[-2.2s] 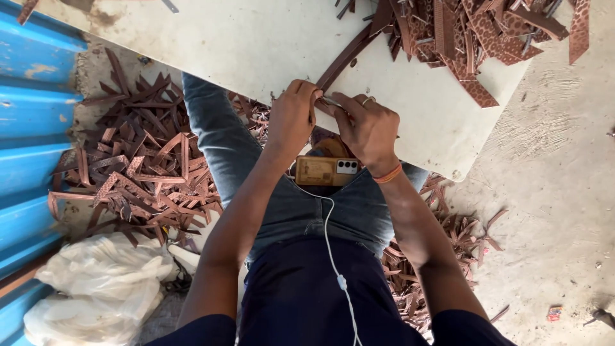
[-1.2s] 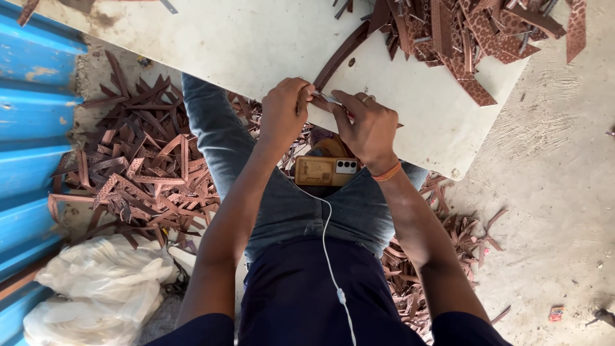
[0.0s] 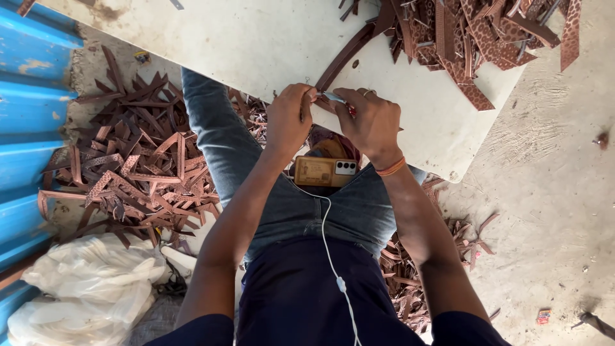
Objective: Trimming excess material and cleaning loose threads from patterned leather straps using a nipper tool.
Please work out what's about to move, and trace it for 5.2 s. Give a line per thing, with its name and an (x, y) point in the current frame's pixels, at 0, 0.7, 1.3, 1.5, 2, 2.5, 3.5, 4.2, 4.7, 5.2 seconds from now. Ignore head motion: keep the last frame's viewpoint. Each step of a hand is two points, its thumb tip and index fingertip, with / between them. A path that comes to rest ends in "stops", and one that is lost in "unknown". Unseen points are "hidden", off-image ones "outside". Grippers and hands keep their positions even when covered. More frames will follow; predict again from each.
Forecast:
red-handled metal thread nipper: (340, 102) (343, 106) (330, 102) (339, 107) (333, 100) (336, 105) (330, 102) (330, 105) (327, 105) (323, 101)
left hand: (310, 92)/(312, 92) (308, 94)/(309, 94) (310, 92)/(310, 95) (305, 91)/(309, 95) (307, 96)/(311, 99) (304, 88)/(308, 94) (297, 84)/(302, 90) (292, 92)/(295, 95) (289, 93)/(294, 99) (284, 102)/(293, 108)
right hand: (338, 102)/(340, 92) (337, 104)/(344, 96) (331, 105)/(336, 105) (333, 106)/(336, 102) (331, 100)/(334, 99) (329, 105)/(333, 101) (327, 104)/(332, 99) (329, 106)/(330, 100) (325, 108)/(327, 101) (321, 103)/(324, 101)

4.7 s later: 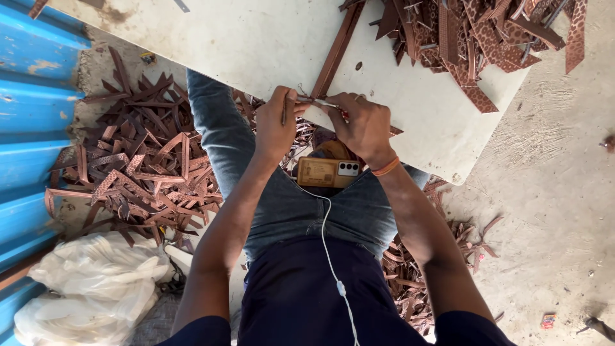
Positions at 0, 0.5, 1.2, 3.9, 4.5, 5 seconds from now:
red-handled metal thread nipper: (331, 106) (327, 102) (321, 108) (449, 129) (458, 131) (376, 126)
brown V-shaped leather strap: hidden hidden hidden outside (352, 101) (344, 92)
left hand: (293, 93)/(298, 99) (289, 102)/(297, 109) (283, 112)/(290, 114) outside (352, 128)/(357, 111) (333, 113)/(334, 92)
right hand: (329, 108)/(331, 101) (325, 104)/(328, 102) (317, 110)/(318, 103) (447, 116)/(426, 117) (448, 121)/(429, 121) (380, 132)/(376, 112)

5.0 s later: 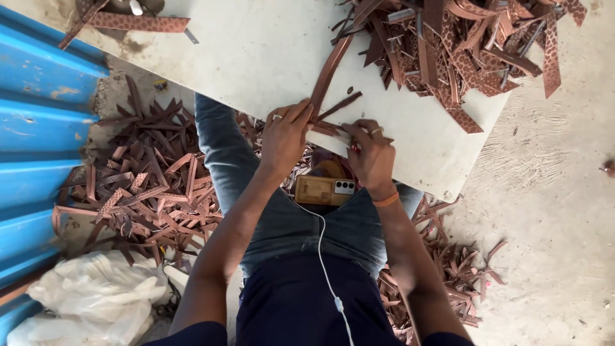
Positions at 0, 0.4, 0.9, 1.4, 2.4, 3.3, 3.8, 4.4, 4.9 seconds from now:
red-handled metal thread nipper: (348, 138) (342, 114) (352, 115) (363, 110) (346, 129) (333, 124) (342, 129) (333, 121) (329, 121)
left hand: (309, 127)/(309, 108) (310, 126)/(309, 113) (308, 127)/(309, 114) (306, 132)/(311, 117) (314, 111)/(314, 111) (313, 122)/(315, 111) (313, 110)/(313, 111) (310, 115)/(312, 113) (314, 131)/(314, 117)
right hand: (352, 144)/(346, 125) (347, 113)/(345, 95) (353, 117)/(351, 103) (342, 108)/(346, 99) (329, 126)/(338, 104) (329, 124)/(330, 117) (333, 125)/(333, 115) (333, 122)/(334, 116) (327, 122)/(330, 115)

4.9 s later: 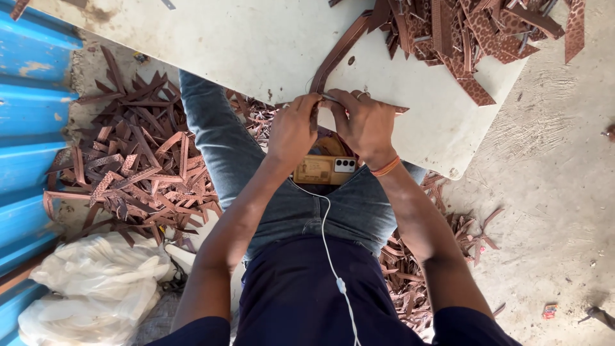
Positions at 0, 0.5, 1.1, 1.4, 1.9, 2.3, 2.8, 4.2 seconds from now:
red-handled metal thread nipper: (332, 100) (344, 107) (341, 108) (334, 107) (334, 105) (329, 101) (330, 106) (339, 110)
left hand: (316, 112)/(315, 96) (312, 103)/(311, 98) (306, 103)/(305, 102) (305, 109)/(306, 101) (299, 93)/(299, 96) (300, 103)/(301, 103) (299, 96)/(297, 97) (206, 119)/(220, 117)
right hand: (330, 102)/(333, 94) (335, 104)/(338, 94) (333, 106)/(338, 100) (330, 107)/(334, 105) (329, 107)/(333, 99) (325, 102)/(333, 102) (323, 108)/(331, 104) (329, 116)/(341, 99)

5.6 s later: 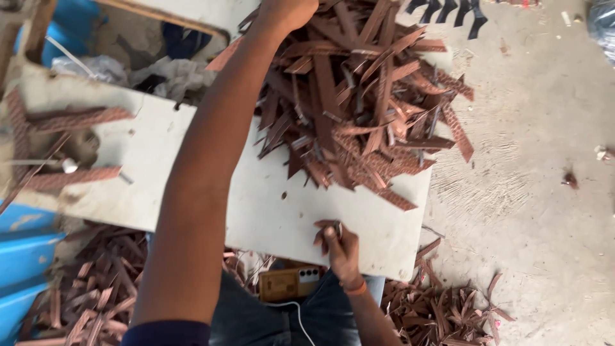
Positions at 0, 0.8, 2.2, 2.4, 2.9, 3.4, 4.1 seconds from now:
red-handled metal thread nipper: (339, 232) (333, 235) (341, 218) (338, 215) (328, 215) (324, 208) (317, 214)
brown V-shaped leather strap: hidden hidden (312, 35) (209, 113) (225, 194) stops
left hand: outside/(308, 5) (333, 30)/(326, 16) (283, 10)/(280, 9) (221, 151)/(225, 142) (268, 254)/(274, 254) outside outside/(304, 301)
right hand: (329, 226)/(318, 226) (323, 228)/(311, 229) (330, 214)/(319, 214) (327, 211)/(317, 212) (317, 212)/(308, 212) (314, 206)/(306, 204) (306, 212)/(299, 210)

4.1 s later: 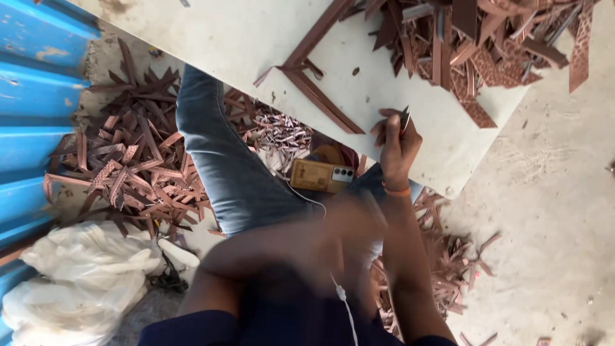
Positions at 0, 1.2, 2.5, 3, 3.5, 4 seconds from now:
red-handled metal thread nipper: (405, 120) hidden (362, 139) (361, 140) (347, 119) (345, 116)
brown V-shaped leather strap: (296, 67) (332, 89) (338, 99) (342, 100) (344, 99) (337, 97)
left hand: (356, 231)/(381, 199) (322, 111)/(322, 94) (328, 114)/(329, 107) (334, 109)/(334, 103) (334, 106)/(331, 105) (323, 100)/(321, 101)
right hand: (396, 113)/(382, 112) (331, 113)/(330, 102) (348, 139)/(354, 124) (348, 131)/(355, 119) (350, 122)/(352, 113) (349, 119)/(351, 108)

